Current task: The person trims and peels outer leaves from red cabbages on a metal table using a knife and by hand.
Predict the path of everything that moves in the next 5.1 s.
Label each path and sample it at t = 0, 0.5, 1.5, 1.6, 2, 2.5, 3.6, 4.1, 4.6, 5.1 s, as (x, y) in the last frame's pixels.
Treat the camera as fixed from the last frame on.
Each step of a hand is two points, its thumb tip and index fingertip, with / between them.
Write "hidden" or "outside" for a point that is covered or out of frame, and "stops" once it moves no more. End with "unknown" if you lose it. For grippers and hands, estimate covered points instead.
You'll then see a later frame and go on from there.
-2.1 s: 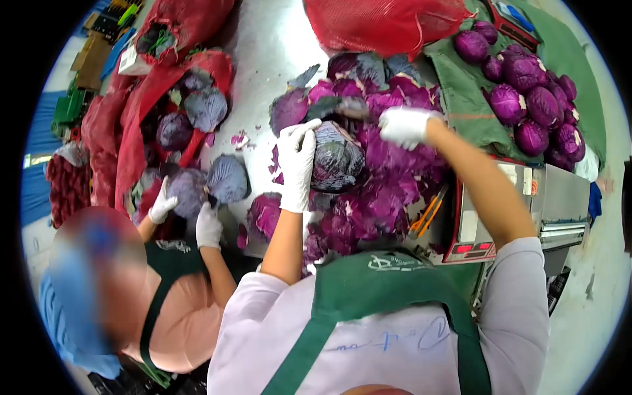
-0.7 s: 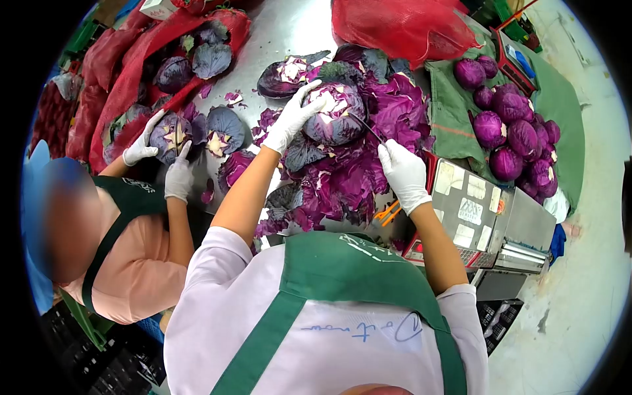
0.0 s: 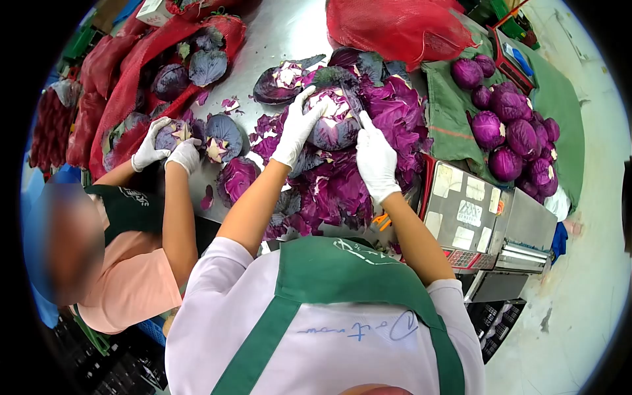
red cabbage: (332, 118) (329, 121) (313, 126) (310, 124) (322, 121) (316, 121) (314, 125) (312, 128) (304, 137) (309, 130)
knife: (352, 105) (384, 103) (339, 128) (338, 128) (358, 91) (348, 131) (329, 104) (333, 88) (373, 78) (332, 114)
left hand: (324, 103)/(315, 89) (316, 110)/(305, 94) (305, 96)/(299, 87) (302, 96)/(298, 88) (310, 101)/(296, 92) (303, 97)/(305, 90) (297, 113)/(290, 103) (291, 124)/(281, 112) (294, 125)/(279, 106) (300, 112)/(288, 101)
right hand: (362, 132)/(364, 115) (387, 121)/(386, 114) (341, 153)/(349, 132) (335, 148)/(343, 131) (361, 114)/(358, 114) (357, 150)/(362, 155) (345, 116)/(347, 104) (341, 108)/(349, 104) (361, 113)/(366, 101) (345, 137)/(349, 132)

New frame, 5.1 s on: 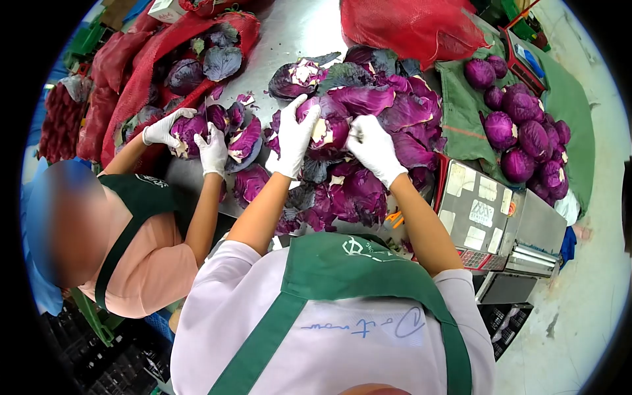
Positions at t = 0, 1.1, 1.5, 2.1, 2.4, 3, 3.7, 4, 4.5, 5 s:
red cabbage: (324, 125) (316, 131) (325, 122) (329, 124) (326, 126) (319, 127) (328, 122) (330, 122) (342, 121) (340, 123)
knife: (348, 111) (385, 78) (361, 102) (360, 153) (363, 142) (348, 136) (358, 139) (347, 137) (364, 126) (358, 96)
left hand: (316, 108)/(304, 97) (290, 120)/(286, 107) (306, 108)/(294, 101) (315, 109)/(301, 103) (315, 106)/(309, 96) (305, 106)/(305, 96) (311, 107)/(305, 94) (312, 106)/(306, 93) (329, 109)/(305, 100) (333, 111)/(306, 106)
right hand: (360, 134)/(364, 129) (384, 106)/(385, 91) (358, 128)/(357, 118) (366, 178)/(367, 182) (371, 160)/(374, 167) (361, 154)/(366, 157) (365, 157)/(371, 163) (356, 156)/(363, 161) (375, 154)/(372, 143) (364, 115)/(369, 102)

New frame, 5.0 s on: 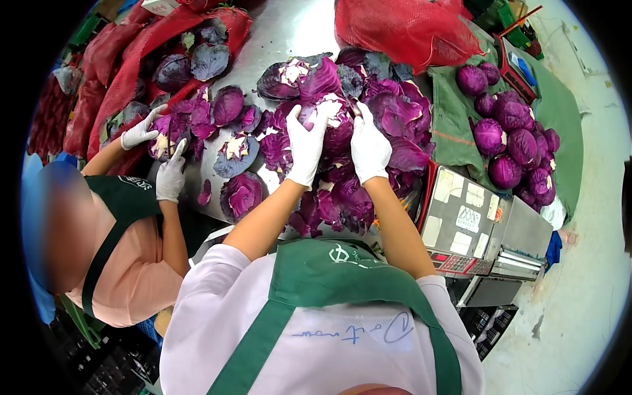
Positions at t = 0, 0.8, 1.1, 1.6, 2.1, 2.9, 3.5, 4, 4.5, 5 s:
red cabbage: (330, 125) (322, 129) (315, 147) (314, 140) (308, 139) (304, 138) (304, 140) (318, 133) (318, 128) (318, 136)
knife: (350, 99) (371, 88) (378, 91) (339, 120) (311, 107) (327, 112) (352, 107) (339, 97) (342, 103) (367, 86)
left hand: (323, 113)/(296, 107) (317, 102)/(308, 91) (307, 137)/(290, 115) (315, 129)/(290, 114) (314, 136)/(292, 118) (306, 129)/(283, 115) (298, 128)/(276, 113) (309, 132)/(280, 126) (327, 127)/(289, 109) (317, 140)/(281, 120)
right hand: (355, 119)/(360, 105) (377, 109)/(374, 105) (380, 105)/(389, 95) (343, 139)/(350, 122) (320, 124)/(328, 112) (328, 136)/(333, 117) (351, 131)/(357, 115) (348, 122)/(346, 112) (340, 123)/(346, 105) (370, 103)/(377, 95)

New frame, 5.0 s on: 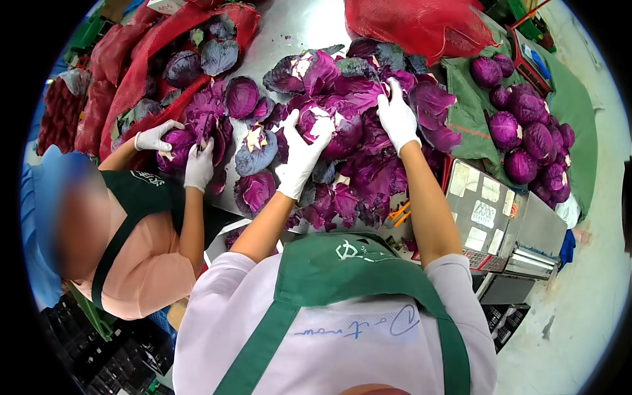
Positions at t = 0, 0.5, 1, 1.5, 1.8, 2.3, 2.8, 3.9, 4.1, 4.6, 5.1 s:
red cabbage: (331, 128) (341, 133) (334, 131) (331, 131) (325, 121) (304, 125) (299, 125) (365, 142) (368, 143) (361, 147) (369, 152)
knife: (379, 77) (372, 95) (364, 118) (357, 101) (383, 93) (383, 85) (390, 90) (397, 120) (399, 127) (404, 112) (393, 126)
left hand: (330, 132)/(293, 113) (361, 139)/(315, 110) (351, 130)/(303, 112) (349, 132)/(300, 114) (333, 122)/(291, 103) (303, 129)/(264, 134) (309, 133)/(270, 133) (347, 120)/(336, 115) (349, 111)/(346, 111) (337, 118)/(338, 113) (353, 120)/(350, 114)
right hand: (384, 95)/(390, 87) (367, 123)/(379, 114) (362, 137)/(375, 117) (354, 122)/(372, 105) (379, 109)/(381, 106) (382, 109)/(382, 105) (396, 101)/(398, 95) (369, 159)/(395, 127) (396, 147)/(406, 129) (409, 135)/(413, 122) (385, 153)/(401, 127)

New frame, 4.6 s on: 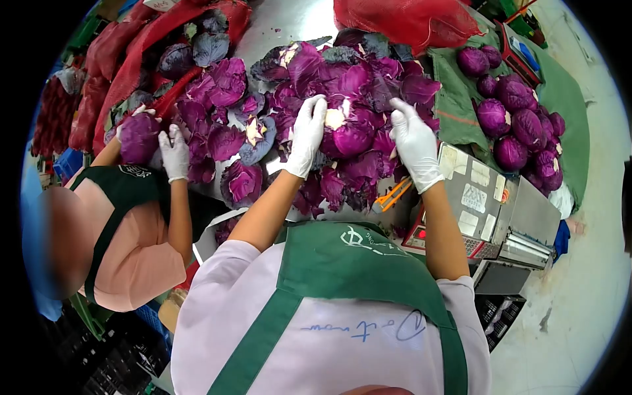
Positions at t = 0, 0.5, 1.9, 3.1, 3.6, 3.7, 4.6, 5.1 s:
red cabbage: (347, 129) (354, 133) (357, 148) (351, 144) (354, 148) (353, 147) (357, 152) (357, 152)
knife: (387, 92) (377, 106) (399, 83) (330, 107) (346, 64) (349, 62) (366, 94) (345, 109)
left hand: (322, 101)/(323, 97) (338, 101)/(336, 97) (370, 170)/(363, 149) (362, 158)/(320, 124) (339, 125)/(324, 124) (332, 116)/(321, 117) (365, 163)/(355, 136) (367, 168)/(359, 142)
right hand: (392, 113)/(396, 102) (370, 132)/(385, 108) (401, 95)/(410, 103) (348, 120)/(347, 108) (347, 80)/(356, 73) (352, 88)/(358, 73) (366, 129)/(369, 112) (361, 123)/(363, 114)

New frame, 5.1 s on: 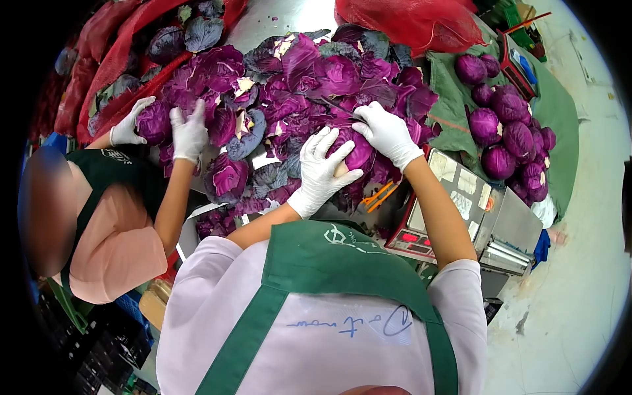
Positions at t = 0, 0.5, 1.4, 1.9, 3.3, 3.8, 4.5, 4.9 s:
red cabbage: (348, 154) (344, 156) (344, 157) (338, 155) (332, 173) (340, 183) stops
knife: (339, 109) (332, 112) (348, 79) (357, 120) (361, 106) (328, 138) (322, 142) (314, 128)
left hand: (357, 170)/(351, 144) (354, 184)/(350, 159) (350, 179)/(344, 157) (341, 145)/(330, 124) (327, 172)/(314, 143) (339, 189)/(329, 152) (340, 200)/(322, 156) (344, 203)/(326, 165)
right hand: (355, 125)/(357, 115) (358, 134)/(355, 114) (363, 94)/(371, 90) (359, 146)/(368, 128) (369, 126)/(371, 122) (346, 155)/(351, 147) (342, 163)/(336, 140) (339, 140)/(344, 137)

